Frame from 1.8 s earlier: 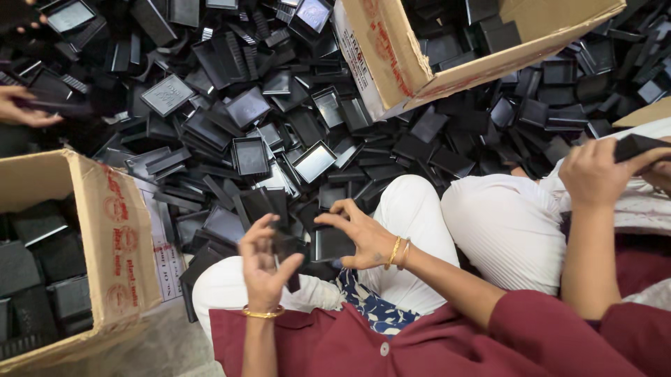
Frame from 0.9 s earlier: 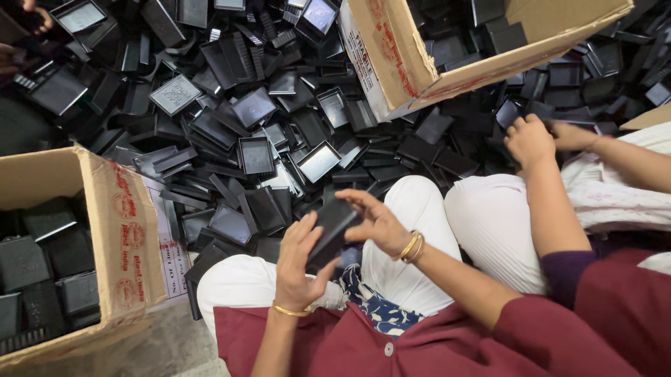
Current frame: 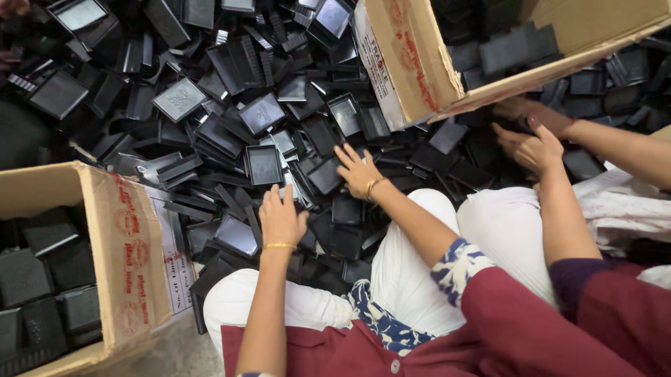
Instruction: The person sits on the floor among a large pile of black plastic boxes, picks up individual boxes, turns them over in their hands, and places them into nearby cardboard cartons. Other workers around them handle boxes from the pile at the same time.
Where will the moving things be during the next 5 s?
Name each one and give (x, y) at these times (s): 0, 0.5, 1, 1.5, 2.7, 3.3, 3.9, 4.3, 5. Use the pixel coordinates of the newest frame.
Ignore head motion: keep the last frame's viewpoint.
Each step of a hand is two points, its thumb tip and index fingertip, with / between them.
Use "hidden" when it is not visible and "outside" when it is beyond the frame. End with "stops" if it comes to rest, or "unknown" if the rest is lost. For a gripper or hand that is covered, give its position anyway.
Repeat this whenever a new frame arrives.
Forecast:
black plastic box half: (347, 209) (345, 214) (347, 232) (335, 233) hidden hidden hidden hidden hidden
black plastic box half: hidden (276, 206) (266, 211) (321, 244) hidden hidden hidden hidden hidden
black plastic box half: hidden hidden hidden hidden (347, 144) (331, 247) (325, 234) (336, 221) (495, 36)
black plastic box half: hidden hidden hidden hidden (283, 201) (285, 245) (317, 244) (326, 231) hidden
left hand: (304, 215)/(289, 190) (293, 229)/(286, 203) (285, 222)/(268, 199) (334, 266)/(327, 232) (295, 213)/(285, 206) (306, 267)/(275, 214) (333, 265)/(321, 231) (319, 249)/(303, 223) (272, 209)/(259, 195)
right hand: (346, 183)/(337, 168) (357, 227)/(360, 206) (358, 245)/(355, 213) (348, 260)/(336, 209) (344, 165)/(353, 147) (341, 263)/(329, 227) (338, 257)/(328, 210) (356, 226)/(349, 202) (314, 169)/(322, 151)

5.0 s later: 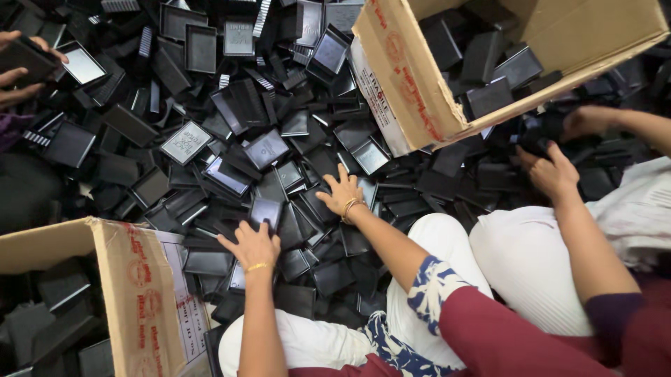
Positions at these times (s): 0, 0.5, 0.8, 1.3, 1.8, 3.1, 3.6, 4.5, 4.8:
black plastic box half: (264, 215) (288, 291) (327, 279) (332, 270) hidden hidden hidden hidden hidden
black plastic box: hidden hidden hidden hidden (281, 228) (334, 265) (437, 91) hidden hidden
black plastic box half: hidden hidden hidden hidden hidden hidden hidden (269, 276) (241, 263)
left hand: (276, 238)/(262, 224) (297, 307)/(278, 266) (335, 301)/(310, 267) (344, 296)/(322, 262) (294, 233)/(274, 221) (340, 299)/(331, 265) (289, 245)/(274, 222) (277, 279)/(254, 279) (244, 277)/(235, 287)
right hand: (316, 195)/(322, 177) (342, 285)/(331, 249) (343, 301)/(328, 247) (346, 277)/(334, 233) (381, 168)/(378, 143) (356, 282)/(345, 232) (423, 160)/(421, 140) (254, 127)/(247, 82) (280, 162)/(270, 146)

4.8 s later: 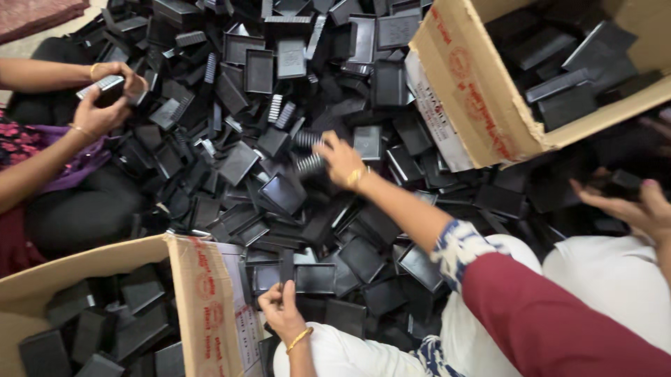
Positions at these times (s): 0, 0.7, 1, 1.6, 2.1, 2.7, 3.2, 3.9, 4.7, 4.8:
black plastic box half: (286, 270) (282, 274) (323, 276) (377, 281) hidden hidden hidden hidden hidden hidden
black plastic box half: hidden hidden (369, 248) (383, 276) hidden hidden hidden hidden hidden hidden
black plastic box: hidden hidden hidden hidden hidden (335, 252) (313, 264) (389, 273) (590, 102) (621, 76)
left hand: (290, 285)/(281, 294) (293, 290)/(280, 272) (332, 299)/(317, 272) (368, 303)/(359, 278) (321, 248)/(303, 244) (347, 264)/(335, 262) (326, 272)/(312, 257) (417, 309)/(377, 258) (337, 224)/(313, 207) (346, 225)/(322, 203)
right hand: (325, 172)/(315, 157) (381, 275)/(349, 262) (368, 273)/(358, 237) (395, 277)/(381, 248) (364, 212)/(359, 192) (339, 226)/(314, 215) (350, 237)/(341, 222) (412, 255)/(384, 236) (501, 128)/(583, 108) (404, 219)/(430, 204)

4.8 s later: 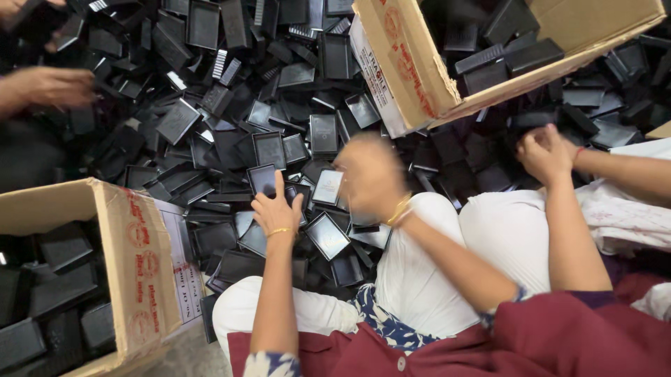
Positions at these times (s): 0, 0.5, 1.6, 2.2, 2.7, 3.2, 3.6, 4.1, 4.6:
black plastic box: hidden (355, 223) (350, 216) (424, 85) hidden hidden hidden hidden hidden
black plastic box half: hidden hidden hidden hidden (345, 189) (400, 189) (346, 227) (349, 220) (459, 20)
black plastic box half: hidden hidden hidden hidden (255, 238) (338, 212) (338, 230) (343, 224) (458, 24)
left hand: (298, 198)/(274, 176) (321, 195)/(308, 176) (358, 243)/(351, 214) (290, 215)/(275, 199) (302, 238)/(280, 224) (337, 219)/(333, 205) (356, 246)/(325, 204) (351, 252)/(332, 220) (292, 191)/(287, 177)
right hand: (352, 188)/(377, 174) (366, 242)/(358, 209) (372, 230)/(360, 190) (423, 137)/(450, 103) (345, 209)/(358, 187) (402, 203)/(414, 158) (361, 233)/(351, 185) (358, 210)/(353, 184) (396, 140)/(390, 124)

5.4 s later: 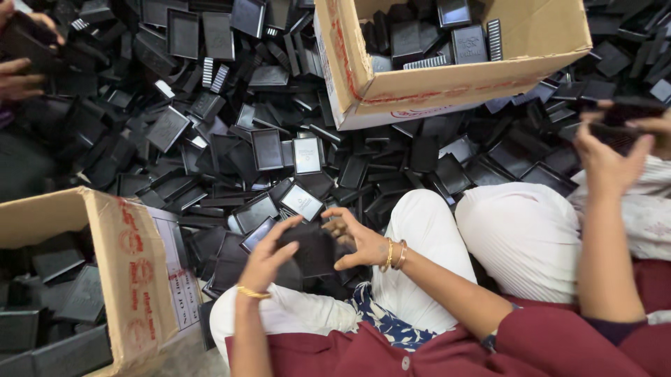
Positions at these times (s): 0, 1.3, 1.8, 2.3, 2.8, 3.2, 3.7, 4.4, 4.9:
black plastic box: (307, 251) (434, 55) hidden hidden hidden hidden hidden hidden hidden
black plastic box: hidden hidden (227, 248) (313, 231) (323, 228) (455, 43) hidden hidden hidden
black plastic box half: hidden hidden hidden hidden hidden hidden (304, 208) (325, 221) (334, 222)
black plastic box half: hidden hidden hidden hidden hidden hidden (277, 201) (316, 228) (329, 225)
left hand: (294, 245)/(293, 219) (275, 225)/(260, 203) (246, 259)/(218, 256) (317, 254)/(296, 218) (328, 254)/(314, 221) (272, 216)/(283, 186) (273, 221)/(275, 214) (330, 253)/(311, 220) (345, 262)/(317, 221)
right hand: (339, 265)/(325, 218) (400, 118)/(374, 110) (303, 224)/(301, 196) (322, 234)/(313, 192) (328, 220)/(317, 192) (334, 169)/(327, 157) (311, 228)/(311, 207) (339, 232)/(335, 181) (347, 200)/(340, 179)

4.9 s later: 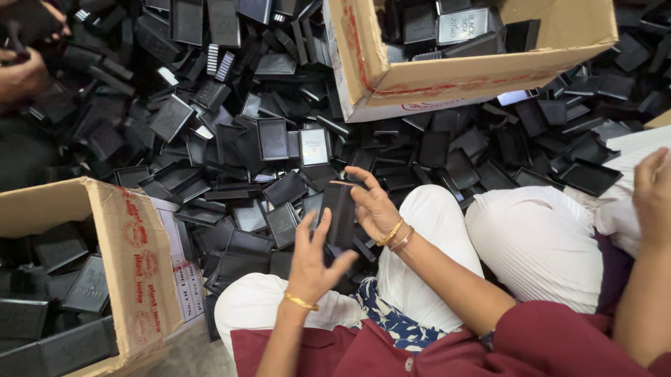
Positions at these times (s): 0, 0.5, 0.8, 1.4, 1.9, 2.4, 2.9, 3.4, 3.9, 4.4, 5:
black plastic box half: (340, 215) (413, 38) hidden hidden hidden hidden hidden hidden hidden hidden hidden
black plastic box half: (334, 218) (409, 42) hidden hidden hidden hidden hidden hidden hidden hidden hidden
black plastic box: hidden hidden hidden (322, 185) (311, 207) (323, 212) hidden hidden hidden hidden hidden
black plastic box: hidden hidden hidden hidden hidden hidden hidden hidden (321, 220) (318, 250) (324, 240)
left hand: (350, 256)/(323, 215) (265, 220)/(265, 208) (251, 184)/(250, 176) (295, 178)/(283, 151) (313, 240)/(296, 205) (328, 240)/(307, 209) (299, 207)/(289, 183) (307, 214)/(305, 188) (296, 222)/(288, 204) (322, 263)/(306, 236) (337, 256)/(319, 231)
right hand: (352, 193)/(345, 171) (400, 119)/(390, 103) (302, 176)/(307, 141) (329, 212)/(317, 182) (330, 223)/(328, 174) (333, 212)/(325, 181) (335, 125)/(330, 108) (292, 114)/(293, 89) (338, 232)/(317, 196) (323, 254)/(316, 223) (338, 255)/(323, 208)

